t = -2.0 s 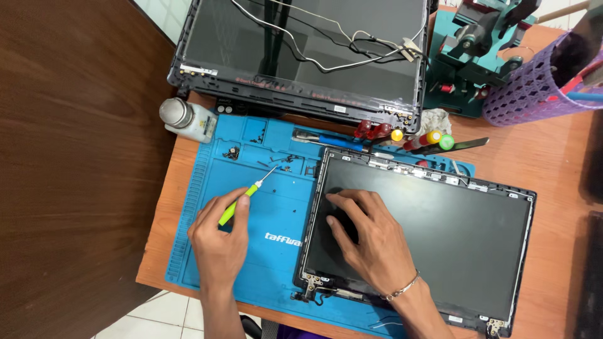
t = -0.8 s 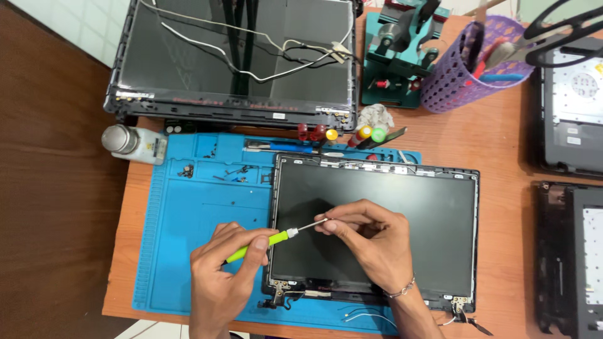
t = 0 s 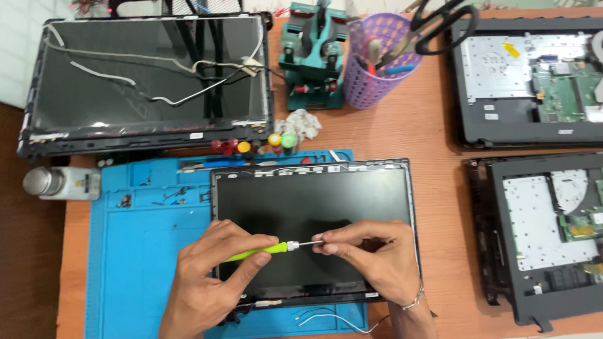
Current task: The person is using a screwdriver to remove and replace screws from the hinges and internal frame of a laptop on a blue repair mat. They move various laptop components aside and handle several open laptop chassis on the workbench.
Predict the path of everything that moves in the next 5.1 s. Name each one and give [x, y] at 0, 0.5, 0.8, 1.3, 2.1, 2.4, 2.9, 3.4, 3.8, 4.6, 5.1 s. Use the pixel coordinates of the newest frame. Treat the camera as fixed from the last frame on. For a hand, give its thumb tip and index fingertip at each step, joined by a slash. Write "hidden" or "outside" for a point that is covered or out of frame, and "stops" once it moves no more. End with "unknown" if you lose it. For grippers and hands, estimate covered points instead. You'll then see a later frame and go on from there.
lime green screwdriver: [274, 249] [371, 188] [410, 162] hidden hidden hidden hidden hidden hidden [334, 196] [183, 256]
left hand: [269, 255]/[270, 239] [366, 193]/[366, 184] [405, 165]/[397, 163] [415, 160]/[402, 163] [433, 167]/[438, 160] [430, 167]/[434, 157] [429, 167]/[427, 163] [431, 163]/[434, 154] [432, 171]/[439, 161] [330, 205]/[318, 201] [182, 262]/[175, 258]
right hand: [330, 244]/[329, 237] [426, 202]/[433, 177] [411, 178]/[411, 176] [413, 177]/[410, 173] [419, 181]/[417, 172] [415, 181]/[418, 177] [420, 180]/[418, 173] [419, 186]/[417, 181] [419, 186]/[415, 179] [420, 188]/[431, 166] [313, 226]/[321, 215]

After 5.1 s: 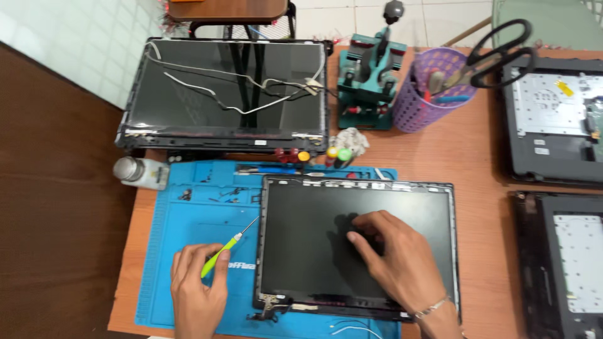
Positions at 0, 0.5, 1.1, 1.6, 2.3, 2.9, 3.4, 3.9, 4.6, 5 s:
lime green screwdriver: [226, 248] [201, 252] [203, 256] [200, 254] [197, 252] [179, 223] [169, 193] [164, 191] stops
left hand: [225, 253]/[219, 249] [203, 257]/[198, 253] [208, 260]/[198, 260] [204, 257]/[195, 259] [201, 254]/[194, 257] [176, 230]/[174, 229] [170, 196]/[163, 194] [159, 191]/[154, 192] [161, 190]/[157, 192] [156, 192]/[152, 195]
right hand: [352, 235]/[359, 226] [276, 233]/[282, 225] [224, 194]/[231, 173] [224, 170]/[230, 160] [227, 172]/[231, 161] [222, 179]/[220, 165] [223, 178]/[221, 164] [222, 182]/[218, 167] [217, 190]/[216, 170] [216, 186]/[206, 172]

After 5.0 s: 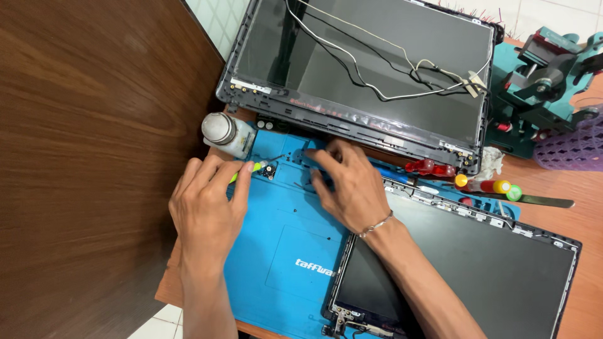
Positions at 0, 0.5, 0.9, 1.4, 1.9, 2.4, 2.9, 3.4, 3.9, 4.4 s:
lime green screwdriver: [255, 168] [251, 172] [238, 171] [253, 174] [281, 173] [279, 172] [281, 176] stops
left hand: [250, 164]/[242, 167] [247, 168]/[241, 170] [231, 168]/[227, 171] [246, 172]/[241, 172] [278, 177]/[274, 169] [271, 166]/[264, 172] [273, 166]/[258, 189] [277, 166]/[262, 188] [277, 167]/[264, 187] [278, 174]/[271, 173]
right hand: [314, 174]/[308, 154] [315, 185]/[287, 155] [317, 180]/[290, 154] [335, 163]/[348, 164] [354, 171]/[344, 145] [344, 173]/[345, 138] [331, 175]/[340, 145] stops

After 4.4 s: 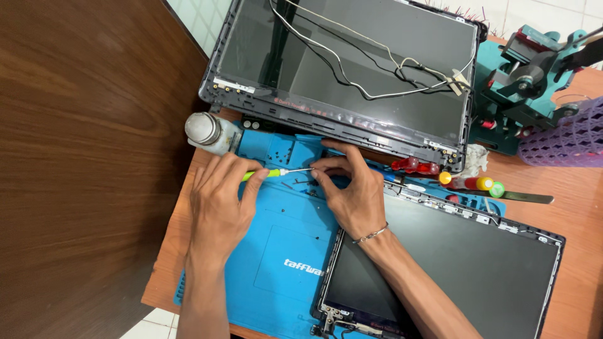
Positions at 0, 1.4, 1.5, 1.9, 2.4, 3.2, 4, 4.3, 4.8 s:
lime green screwdriver: [271, 173] [264, 171] [264, 171] [259, 175] [328, 256] [387, 300] [360, 189] [362, 187] [381, 180]
left hand: [265, 171]/[258, 171] [256, 163]/[249, 171] [254, 164]/[249, 172] [248, 164]/[241, 173] [317, 240]/[303, 244] [376, 289]/[358, 279] [362, 194]/[355, 185] [364, 190]/[353, 184] [371, 194]/[385, 188]
right hand: [315, 172]/[325, 142] [312, 176]/[325, 144] [313, 177]/[325, 149] [323, 217]/[328, 201] [385, 266]/[405, 243] [447, 308]/[454, 289] [417, 231]/[423, 221] stops

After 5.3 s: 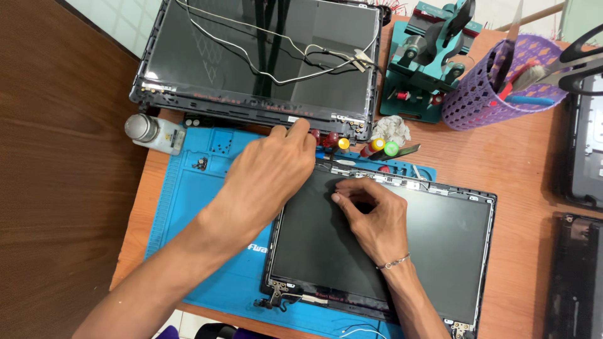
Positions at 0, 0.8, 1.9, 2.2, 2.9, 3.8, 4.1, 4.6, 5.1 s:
lime green screwdriver: hidden hidden hidden hidden hidden [195, 208] [192, 223] [189, 224] [235, 228]
left hand: [283, 162]/[289, 152] [285, 156]/[286, 150] [277, 159]/[284, 149] [279, 157]/[281, 150] [296, 154]/[279, 151] [191, 215]/[186, 206] [189, 228]/[185, 220] [183, 230]/[177, 226] [226, 237]/[217, 228]
right hand: [336, 197]/[341, 186] [338, 196]/[343, 186] [335, 198]/[339, 187] [333, 198]/[337, 188] [329, 197]/[333, 187] [273, 211]/[268, 196] [265, 230]/[243, 208] [259, 222]/[254, 209] [296, 219]/[297, 201]

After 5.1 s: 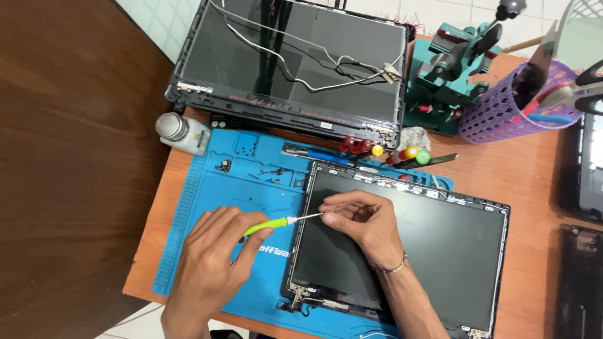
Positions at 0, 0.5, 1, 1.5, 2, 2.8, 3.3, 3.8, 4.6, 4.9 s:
lime green screwdriver: [277, 223] [298, 217] [304, 216] [302, 214] [294, 173] [310, 157] [314, 157] [304, 153] hidden hidden
left hand: [268, 231]/[260, 222] [291, 222]/[281, 215] [297, 220]/[287, 213] [293, 221]/[285, 212] [289, 179]/[282, 172] [308, 162]/[299, 157] [309, 159]/[303, 157] [302, 161]/[312, 155] [328, 164]/[316, 157] [312, 167]/[318, 156]
right hand: [327, 219]/[328, 202] [346, 210]/[349, 195] [348, 209]/[351, 200] [346, 209]/[348, 203] [341, 198]/[346, 178] [334, 204]/[341, 172] stops

